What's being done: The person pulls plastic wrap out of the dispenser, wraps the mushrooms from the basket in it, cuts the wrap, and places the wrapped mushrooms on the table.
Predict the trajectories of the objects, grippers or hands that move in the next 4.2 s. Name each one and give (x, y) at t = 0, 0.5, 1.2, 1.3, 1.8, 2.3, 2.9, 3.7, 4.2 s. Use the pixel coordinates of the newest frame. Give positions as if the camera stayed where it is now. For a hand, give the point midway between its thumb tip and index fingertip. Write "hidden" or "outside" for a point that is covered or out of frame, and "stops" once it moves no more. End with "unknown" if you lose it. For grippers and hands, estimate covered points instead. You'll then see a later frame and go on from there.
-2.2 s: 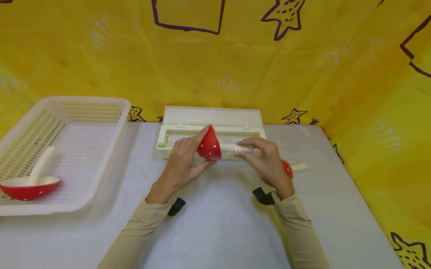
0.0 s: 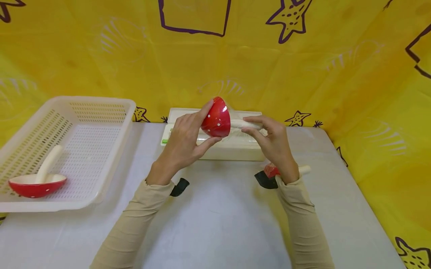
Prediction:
red and white mushroom-shaped spoon in plastic wrap: (222, 120) (222, 119) (222, 118) (222, 120) (219, 147) (215, 162) (218, 172) (219, 172) (214, 175)
left hand: (214, 123) (214, 122) (214, 124) (213, 125) (210, 150) (207, 161) (210, 164) (207, 163) (188, 149)
right hand: (242, 126) (244, 126) (246, 127) (245, 128) (240, 156) (232, 170) (228, 181) (231, 181) (230, 174)

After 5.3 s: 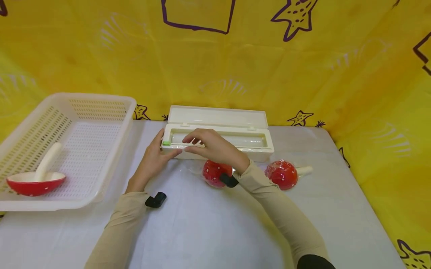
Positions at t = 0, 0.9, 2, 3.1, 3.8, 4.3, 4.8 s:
green slide cutter: (166, 143) (166, 143) (175, 144) (212, 146) (231, 147) (248, 147) (264, 149)
right hand: (181, 147) (163, 144) (176, 144) (212, 146) (231, 148) (248, 149) (265, 151)

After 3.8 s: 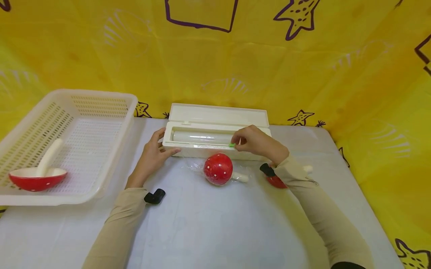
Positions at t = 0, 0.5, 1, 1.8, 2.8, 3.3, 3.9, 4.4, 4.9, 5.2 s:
green slide cutter: (232, 145) (249, 146) (264, 148) (270, 147) hidden hidden hidden (271, 146) stops
left hand: (169, 138) (169, 138) (169, 138) (170, 138) (182, 150) (187, 151) (197, 163) (200, 166) (197, 172) (196, 173)
right hand: (232, 147) (249, 148) (266, 150) (273, 150) (252, 152) (252, 152) (254, 155) (248, 169) (240, 190) (234, 185)

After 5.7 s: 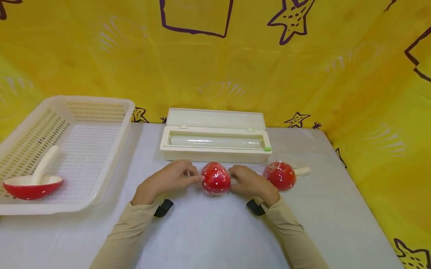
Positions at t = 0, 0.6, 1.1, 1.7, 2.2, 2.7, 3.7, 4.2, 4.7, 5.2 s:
red and white mushroom-shaped spoon in plastic wrap: (216, 179) (215, 189) (215, 183) (217, 186) (230, 191) (258, 198) (274, 202) stops
left hand: (198, 183) (203, 184) (203, 180) (207, 187) (206, 184) (203, 178) (184, 153) (179, 143) (177, 146) (178, 140)
right hand: (225, 185) (224, 185) (227, 182) (231, 185) (245, 193) (270, 201) (283, 170) (254, 151) (247, 150) (246, 148)

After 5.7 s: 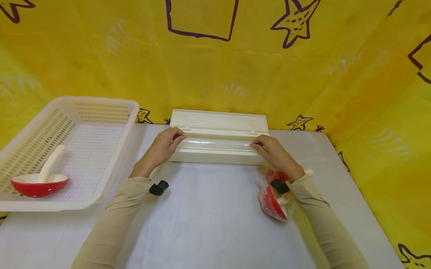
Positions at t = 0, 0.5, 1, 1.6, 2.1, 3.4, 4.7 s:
clear plastic wrap sheet: (219, 143) (218, 144) (218, 143) (219, 140) (220, 136) (222, 128) (223, 136)
left hand: (181, 138) (183, 142) (178, 139) (178, 135) (177, 127) (172, 110) (165, 120)
right hand: (250, 148) (251, 147) (252, 147) (254, 143) (258, 135) (273, 123) (284, 134)

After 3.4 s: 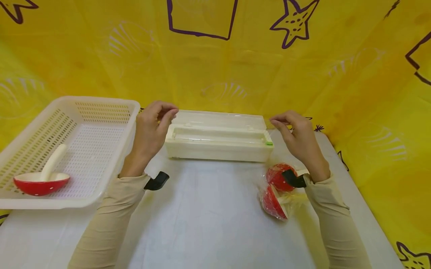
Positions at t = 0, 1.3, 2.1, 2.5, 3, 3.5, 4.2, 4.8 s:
red and white mushroom-shaped spoon in plastic wrap: (276, 203) (276, 203) (276, 203) (276, 203) (276, 203) (283, 197) (284, 196) (291, 194)
clear plastic wrap sheet: (222, 128) (223, 135) (221, 165) (220, 176) (219, 182) stops
left hand: (173, 110) (166, 119) (165, 177) (169, 196) (172, 206) (175, 209) stops
right hand: (272, 123) (282, 133) (273, 195) (267, 209) (259, 213) (256, 213) (257, 210) (253, 211)

